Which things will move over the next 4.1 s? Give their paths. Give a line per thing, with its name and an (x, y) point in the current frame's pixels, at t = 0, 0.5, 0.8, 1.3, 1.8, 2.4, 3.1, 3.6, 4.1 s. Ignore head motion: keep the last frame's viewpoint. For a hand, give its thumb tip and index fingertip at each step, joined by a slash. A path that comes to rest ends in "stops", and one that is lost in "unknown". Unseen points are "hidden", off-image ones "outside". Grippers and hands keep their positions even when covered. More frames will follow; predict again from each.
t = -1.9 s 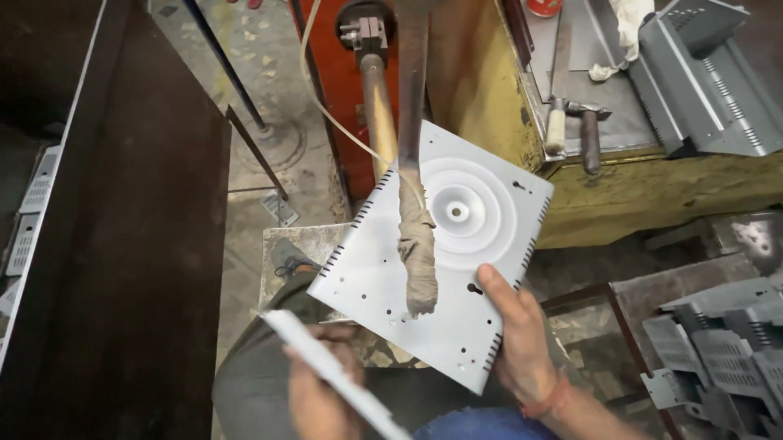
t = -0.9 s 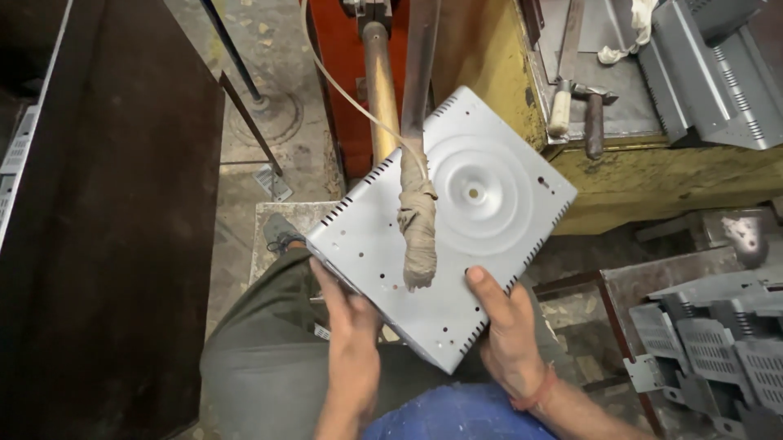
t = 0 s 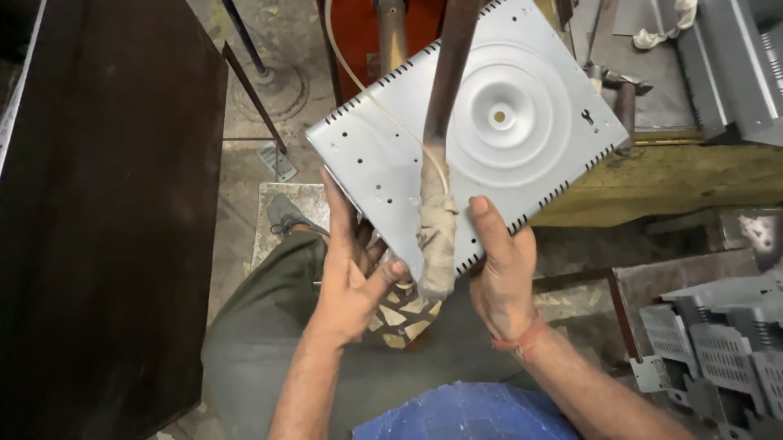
grey metal chassis with circular embossing: (467, 137) (466, 143) (449, 167) (493, 141) (479, 135) (447, 145) (391, 133) (428, 191) (442, 220)
grey metal end panel with cutout: (365, 220) (399, 275) (417, 304) hidden hidden hidden hidden (401, 304) (377, 274)
left hand: (408, 260)/(322, 170) (403, 273)/(315, 194) (355, 282)/(327, 222) (390, 284)/(401, 224) (393, 286)/(394, 226) (354, 288)/(346, 238) (284, 265)/(273, 212) (330, 296)/(307, 241) (396, 265)/(342, 195)
right hand: (481, 202)/(469, 183) (502, 185)/(484, 149) (532, 177)/(494, 154) (557, 136)/(526, 129) (545, 136)/(514, 124) (513, 148)/(476, 135) (477, 153)/(459, 141) (491, 199)/(456, 203) (447, 256)/(458, 165)

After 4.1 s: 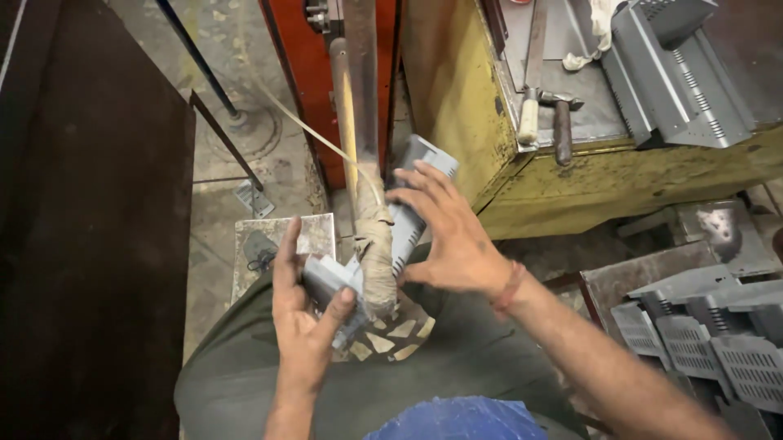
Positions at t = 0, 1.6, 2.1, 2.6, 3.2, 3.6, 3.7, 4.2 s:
grey metal chassis with circular embossing: (389, 238) (465, 215) (439, 309) (397, 383) (277, 284) (265, 228) stops
grey metal end panel with cutout: (330, 293) (364, 281) (349, 358) (496, 356) (408, 319) (398, 265) stops
left hand: (346, 284)/(294, 222) (363, 274)/(345, 226) (295, 343)/(288, 294) unknown
right hand: (401, 271)/(400, 186) (444, 284)/(409, 247) (452, 359)/(429, 309) (520, 396)/(489, 268) (404, 350)/(403, 281) (403, 290)/(394, 244) (402, 290)/(393, 245) (405, 273)/(400, 246)

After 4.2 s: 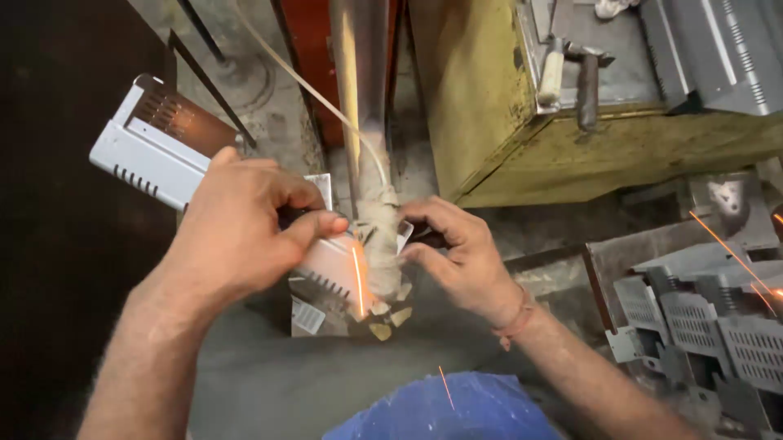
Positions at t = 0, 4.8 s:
grey metal chassis with circular embossing: (722, 51) (576, 97)
right hand: (406, 255)/(401, 225) (658, 156)/(613, 102)

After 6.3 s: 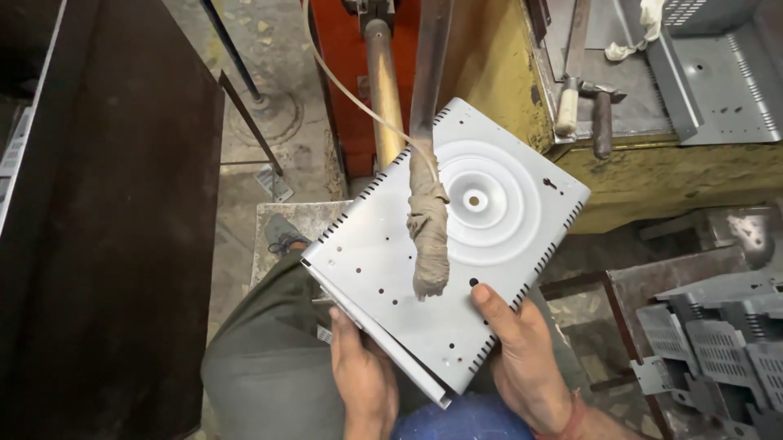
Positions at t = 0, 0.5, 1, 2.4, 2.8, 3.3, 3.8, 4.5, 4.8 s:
grey metal chassis with circular embossing: (447, 247) (453, 247) (446, 177) (440, 163) (450, 187) (473, 151) (463, 146) (436, 157) (409, 159)
grey metal end panel with cutout: (371, 339) (373, 326) (356, 250) hidden hidden hidden hidden hidden hidden
left hand: (334, 317)/(357, 291) (337, 299)/(354, 272) (403, 283)/(325, 211) (399, 281)/(316, 215) (350, 297)/(348, 243) (379, 291)/(388, 238) (384, 291)/(390, 247) (363, 296)/(353, 255) (323, 298)/(314, 257)
right hand: (481, 290)/(464, 270) (479, 297)/(462, 276) (458, 234)/(441, 217) (462, 218)/(445, 189) (520, 211)/(481, 189) (535, 164)/(505, 167) (532, 151)/(503, 153) (506, 166)/(477, 159) (477, 175)/(455, 153)

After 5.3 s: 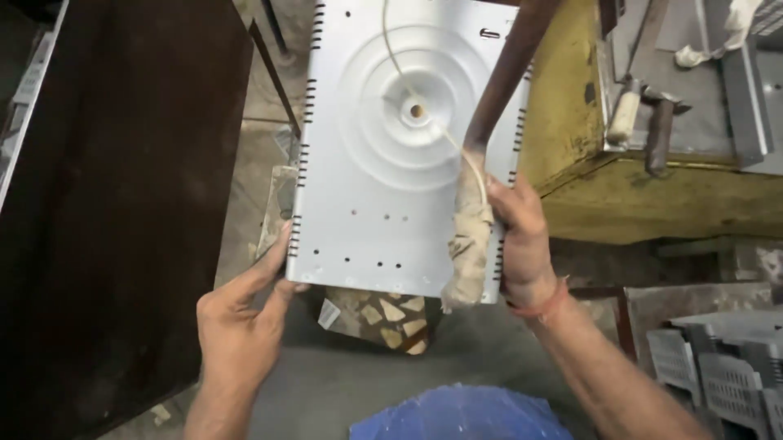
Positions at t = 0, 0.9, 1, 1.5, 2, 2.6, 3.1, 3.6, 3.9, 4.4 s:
grey metal chassis with circular embossing: (406, 147) (440, 209) (448, 230) (521, 247) (534, 233) (533, 208) (538, 274) (428, 328) (345, 370) (312, 209)
grey metal end panel with cutout: hidden (383, 274) (387, 272) (396, 268) (405, 262) (412, 261) (399, 317) (445, 362) (483, 400) hidden
left hand: (296, 274)/(286, 228) (385, 260)/(359, 201) (393, 258)/(373, 201) (423, 301)/(405, 213) (428, 296)/(408, 204) (405, 262)/(398, 194) (342, 296)/(342, 237) unknown
right hand: (496, 181)/(470, 160) (449, 257)/(491, 165) (444, 263)/(440, 189) (476, 311)/(462, 237) (489, 294)/(474, 232) (499, 280)/(474, 221) (516, 337)/(485, 290) (731, 430)/(651, 257) outside/(468, 332) (448, 279)/(451, 236)

